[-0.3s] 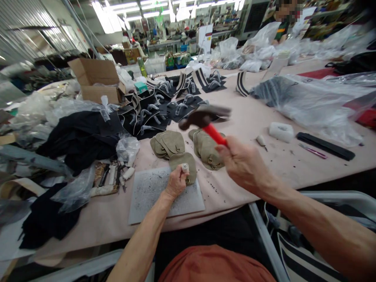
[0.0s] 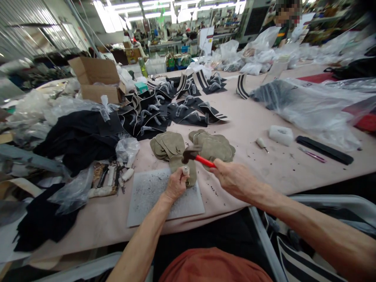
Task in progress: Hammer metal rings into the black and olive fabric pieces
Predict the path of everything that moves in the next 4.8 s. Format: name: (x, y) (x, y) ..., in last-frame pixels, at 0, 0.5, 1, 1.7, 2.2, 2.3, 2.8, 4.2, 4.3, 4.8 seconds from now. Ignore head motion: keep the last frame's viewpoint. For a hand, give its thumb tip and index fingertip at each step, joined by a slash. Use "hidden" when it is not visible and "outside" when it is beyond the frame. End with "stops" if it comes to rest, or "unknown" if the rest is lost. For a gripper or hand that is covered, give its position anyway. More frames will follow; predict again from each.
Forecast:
red-handled claw hammer: (214, 166) (227, 172) (238, 187) stops
white-wrapped punch tool: (185, 172) (185, 170) (184, 170) (162, 165) (158, 172) (158, 171) (160, 169) (159, 170) (159, 169) (180, 165)
olive fabric flap with ring: (181, 168) (181, 168) (184, 163) (182, 168) (163, 135) (162, 131) (170, 143) stops
olive fabric flap with ring: (216, 147) (216, 147) (216, 147) (216, 147) (216, 147) (216, 147) (213, 141) (185, 167) stops
left hand: (186, 175)/(187, 173) (187, 175)/(187, 172) (188, 173)/(189, 169) (169, 166)/(164, 166) (164, 172)/(162, 173) (164, 172)/(162, 173) (166, 170)/(162, 170) (165, 171)/(163, 172) (164, 171)/(162, 171) (185, 165)/(182, 163)
right hand: (211, 166)/(217, 170) (222, 175)/(227, 182) (198, 181)/(195, 171) (190, 168)/(193, 167) (171, 128)/(174, 131) (170, 124)/(172, 127) (203, 156)/(201, 148) (188, 180)/(187, 183) (189, 182)/(187, 183) (192, 183)/(186, 183)

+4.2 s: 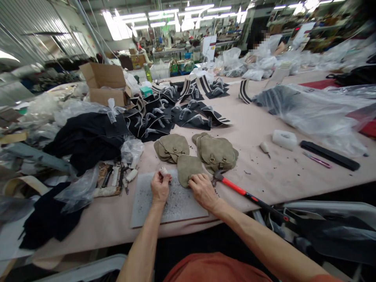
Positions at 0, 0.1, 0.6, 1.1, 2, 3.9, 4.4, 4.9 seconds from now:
red-handled claw hammer: (243, 193) (243, 193) (243, 193) (243, 193) (243, 206) hidden hidden (248, 193)
white-wrapped punch tool: (163, 172) (163, 171) (184, 168) (183, 167) (190, 170) (186, 174) stops
left hand: (169, 173)/(166, 174) (169, 173)/(166, 173) (189, 168)/(186, 165) (188, 168)/(185, 169) (192, 175)/(192, 173) (188, 176)/(188, 176) unknown
right hand: (192, 183)/(191, 186) (192, 185)/(190, 186) (196, 186)/(190, 186) (199, 196)/(189, 185) (235, 202)/(241, 206) unknown

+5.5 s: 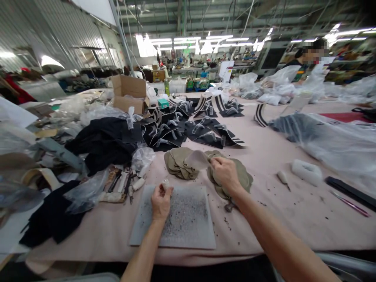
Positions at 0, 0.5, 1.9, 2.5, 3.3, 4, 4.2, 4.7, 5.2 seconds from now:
red-handled claw hammer: (229, 207) (229, 207) (229, 207) (229, 207) (229, 207) (266, 231) (267, 245) (241, 201) (246, 189)
white-wrapped punch tool: (165, 185) (166, 183) (166, 184) (177, 183) (194, 184) (202, 187) (203, 187) (202, 190) (202, 190)
olive fabric flap with ring: (200, 160) (186, 157) stops
olive fabric flap with ring: (240, 174) (240, 174) (224, 166) (199, 188) (202, 186) stops
left hand: (171, 188)/(167, 187) (172, 185)/(167, 183) (170, 186)/(169, 186) (184, 186)/(181, 184) (199, 186)/(196, 187) (204, 194)/(205, 193) stops
right hand: (212, 160)/(209, 163) (182, 173)/(183, 162) (221, 178)/(217, 172) (207, 211)/(200, 207) (207, 212)/(201, 206) (263, 234)/(267, 238) (252, 238)/(258, 245) (237, 201)/(242, 207) (237, 191)/(242, 199)

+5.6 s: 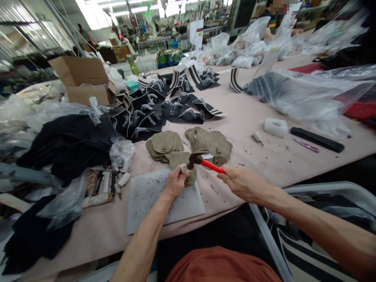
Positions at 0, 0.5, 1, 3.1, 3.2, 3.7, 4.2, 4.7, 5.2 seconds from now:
red-handled claw hammer: (221, 171) (240, 185) stops
white-wrapped punch tool: (184, 169) (184, 168) (167, 154) (148, 169) (146, 174) (148, 175) (166, 168) (175, 169) (183, 170)
olive fabric flap with ring: (181, 164) (181, 164) (184, 167) (165, 145) stops
olive fabric flap with ring: (217, 145) (217, 145) (217, 145) (211, 140) (209, 139) (182, 169) (181, 171) (183, 168) (180, 167)
left hand: (187, 174)/(188, 172) (188, 173)/(187, 165) (178, 156)/(171, 157) (154, 166)/(153, 168) (151, 175)/(151, 179) (154, 175)/(154, 178) (172, 170)/(169, 166) (178, 170)/(177, 168) (186, 174)/(185, 171)
right hand: (218, 176)/(223, 180) (208, 176)/(206, 171) (186, 186)/(187, 178) (206, 140)/(210, 143) (210, 137)/(211, 141) (189, 184)/(185, 184) (194, 187)/(187, 184) (194, 189)/(185, 185) (203, 185)/(196, 179)

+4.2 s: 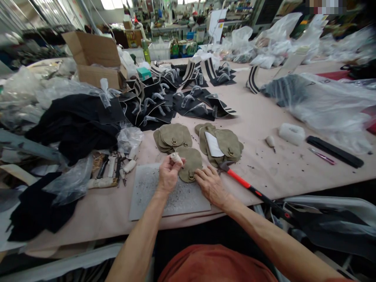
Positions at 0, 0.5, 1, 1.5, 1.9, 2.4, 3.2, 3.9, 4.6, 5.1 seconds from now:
red-handled claw hammer: (248, 186) (248, 186) (248, 186) (249, 203) (222, 164) (223, 163) (235, 175) (246, 187) stops
white-wrapped punch tool: (176, 158) (183, 161) (192, 163) (191, 163) (191, 164) (191, 166) (191, 164) (178, 151) (158, 166) (160, 164)
olive fabric flap with ring: (189, 163) (191, 161) (189, 160) (189, 160) (189, 160) (189, 160) (189, 160) (193, 161) (182, 112) (174, 134)
left hand: (182, 161)/(178, 156) (188, 162)/(185, 160) (194, 167)/(194, 163) (193, 169)/(194, 168) (193, 169)/(194, 168) (192, 170)/(194, 167) (194, 170)/(194, 161) (189, 153)/(179, 153) (167, 167)/(162, 167) (167, 166)/(161, 165)
right hand: (200, 181)/(193, 177) (201, 183)/(191, 178) (210, 180)/(204, 174) (235, 194)/(240, 197) (219, 163)/(223, 167) (218, 165)/(224, 170) (231, 175)/(233, 175) (189, 180)/(193, 171) (187, 110)/(185, 115) (193, 142)/(191, 134)

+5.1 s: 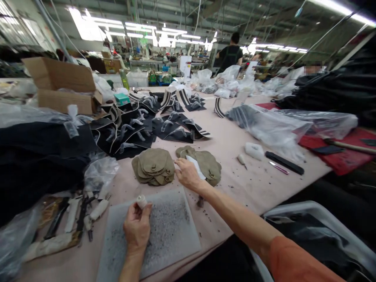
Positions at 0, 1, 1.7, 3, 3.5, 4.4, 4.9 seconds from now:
red-handled claw hammer: (200, 203) (200, 203) (200, 203) (200, 203) (230, 218) (217, 189) (213, 197)
white-wrapped punch tool: (141, 202) (140, 202) (174, 188) (174, 191) (178, 193) (180, 195) (179, 197)
olive fabric flap with ring: (207, 164) (184, 175) (181, 193) (181, 191) (178, 189) stops
left hand: (149, 204)/(142, 203) (148, 204)/(144, 204) (182, 191)/(176, 185) (180, 193)/(178, 193) (182, 198)/(183, 197) stops
right hand: (176, 170)/(174, 162) (186, 193)/(182, 191) (185, 219)/(178, 213) (189, 223)/(183, 213) (229, 219)/(233, 222) (217, 191)/(220, 199) (213, 201)/(219, 206)

